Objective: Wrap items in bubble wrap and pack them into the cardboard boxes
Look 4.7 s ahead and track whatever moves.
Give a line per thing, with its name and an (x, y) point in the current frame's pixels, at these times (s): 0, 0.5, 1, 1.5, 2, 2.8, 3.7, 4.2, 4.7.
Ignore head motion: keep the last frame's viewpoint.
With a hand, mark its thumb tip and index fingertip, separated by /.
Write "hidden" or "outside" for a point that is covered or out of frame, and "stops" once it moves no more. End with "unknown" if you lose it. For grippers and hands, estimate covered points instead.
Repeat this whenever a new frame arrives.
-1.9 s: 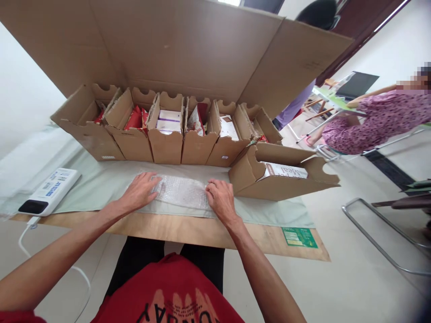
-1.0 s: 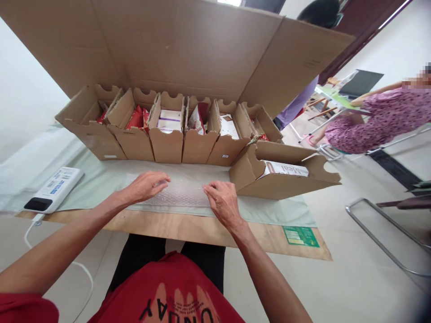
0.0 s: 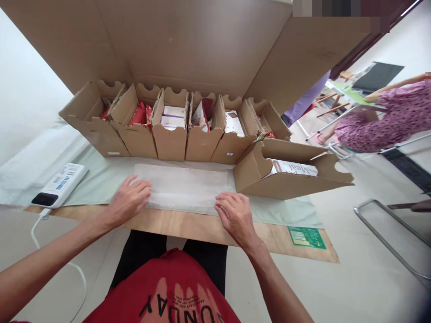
bubble wrap sheet: (183, 190) (183, 195) (185, 197) (185, 196) (180, 198) (187, 207) (188, 205) (193, 228) (188, 197)
left hand: (146, 198)/(147, 200) (176, 196)/(181, 183) (170, 200)/(168, 181) (154, 203)/(153, 186) (158, 231)/(166, 206) (147, 197)/(146, 192) (147, 188)/(145, 185) (191, 190)/(197, 186) (174, 218)/(178, 198)
right hand: (217, 205)/(215, 209) (189, 193)/(188, 180) (208, 194)/(214, 181) (222, 213)/(228, 200) (230, 222)/(224, 222) (231, 222)/(236, 212) (229, 216)/(229, 216) (205, 258)/(212, 234) (207, 212)/(199, 202)

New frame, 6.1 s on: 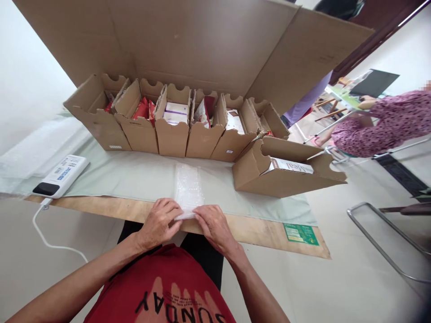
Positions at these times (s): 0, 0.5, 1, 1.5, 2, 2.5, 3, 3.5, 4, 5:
bubble wrap sheet: (188, 191) (188, 190) (189, 195) (185, 193) (208, 217) (333, 178) (284, 159) (268, 168) (262, 171) (251, 178)
cardboard box with Super Meal carton: (287, 171) (287, 171) (287, 171) (287, 171) (287, 171) (287, 171) (287, 171) (287, 171) (287, 171) (289, 186)
left hand: (180, 218)/(183, 215) (176, 202)/(178, 195) (179, 200)/(181, 192) (178, 195)/(171, 181) (204, 218)/(207, 189) (248, 182)/(261, 162) (259, 165)/(271, 165) (254, 165)/(267, 164) (261, 164)/(274, 164) unknown
right hand: (197, 214)/(190, 212) (198, 208)/(198, 196) (195, 204)/(193, 195) (196, 199)/(191, 194) (220, 222)/(215, 187) (341, 179)/(335, 175) (290, 155)/(303, 160) (268, 161)/(271, 160) (265, 166)/(262, 165) (298, 208)/(306, 197)

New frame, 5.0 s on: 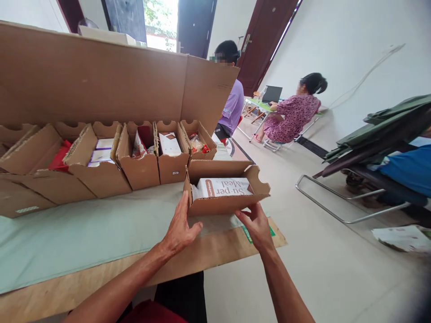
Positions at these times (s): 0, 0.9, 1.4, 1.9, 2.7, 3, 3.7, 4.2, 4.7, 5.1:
bubble wrap sheet: (195, 192) (147, 223) (170, 228) (203, 245) hidden hidden hidden hidden hidden hidden
cardboard box with Super Meal carton: (225, 190) (181, 203) (188, 202) (212, 214) (235, 159) (231, 156) (224, 147) (222, 145) (217, 141) (217, 141)
cardboard box with red snack bag: (198, 144) (198, 144) (198, 144) (198, 144) (198, 144) (198, 144) (198, 144) (198, 144) (198, 144) (199, 154)
right hand: (236, 209)/(242, 196) (199, 218)/(206, 202) (212, 213)/(218, 200) (221, 247)/(220, 226) (244, 174)/(235, 168) (233, 175)/(233, 167) (232, 162)/(231, 158) (227, 143)/(224, 146) (227, 152)/(227, 144) (208, 164)/(203, 165)

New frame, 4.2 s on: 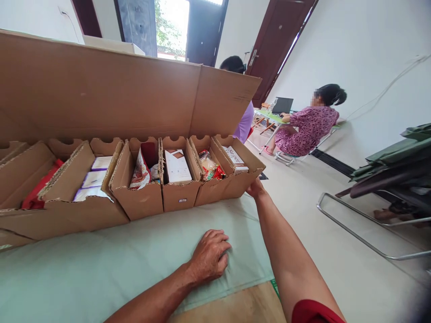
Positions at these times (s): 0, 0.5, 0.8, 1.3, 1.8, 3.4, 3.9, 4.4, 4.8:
cardboard box with Super Meal carton: (238, 168) (232, 152) stops
cardboard box with red snack bag: (210, 170) (210, 170) (212, 183) (210, 317) (209, 267) (213, 203) stops
left hand: (224, 258)/(233, 251) (223, 257)/(232, 252) (212, 250)/(219, 239) outside/(146, 302) outside/(175, 305) outside outside outside (39, 314)/(64, 276)
right hand: (242, 164)/(238, 166) (247, 180)/(247, 169) (223, 194)/(215, 194) unknown

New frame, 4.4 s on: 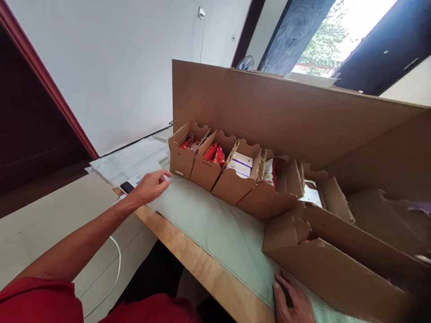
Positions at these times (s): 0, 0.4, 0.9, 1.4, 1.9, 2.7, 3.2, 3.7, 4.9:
bubble wrap sheet: (150, 179) (202, 234) (201, 233) (210, 260) (216, 245) (216, 245) (211, 237) (211, 237) (226, 251)
left hand: (169, 182)/(172, 179) (215, 226)/(218, 216) (193, 244)/(198, 232) (192, 234)/(193, 232) (212, 217)/(214, 198) (301, 314)/(311, 279) (201, 247)/(209, 239) (185, 250)/(191, 235) (194, 226)/(195, 211)

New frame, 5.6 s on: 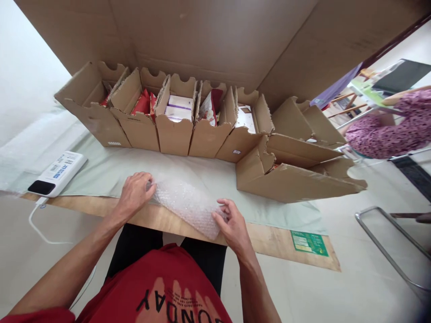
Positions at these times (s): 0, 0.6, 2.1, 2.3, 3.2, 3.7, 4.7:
bubble wrap sheet: (188, 205) (203, 215) (196, 199) (192, 198) (199, 224) (265, 231) (269, 158)
left hand: (153, 183)/(154, 184) (194, 226)/(203, 214) (185, 209)/(189, 202) (183, 204)/(186, 194) (196, 222)/(199, 194) (243, 209)/(259, 177) (266, 177)/(276, 181)
right hand: (214, 212)/(215, 203) (208, 238)/(203, 231) (212, 211)/(209, 202) (203, 218)/(193, 208) (206, 230)/(205, 205) (273, 229)/(268, 219) (276, 159)/(271, 162)

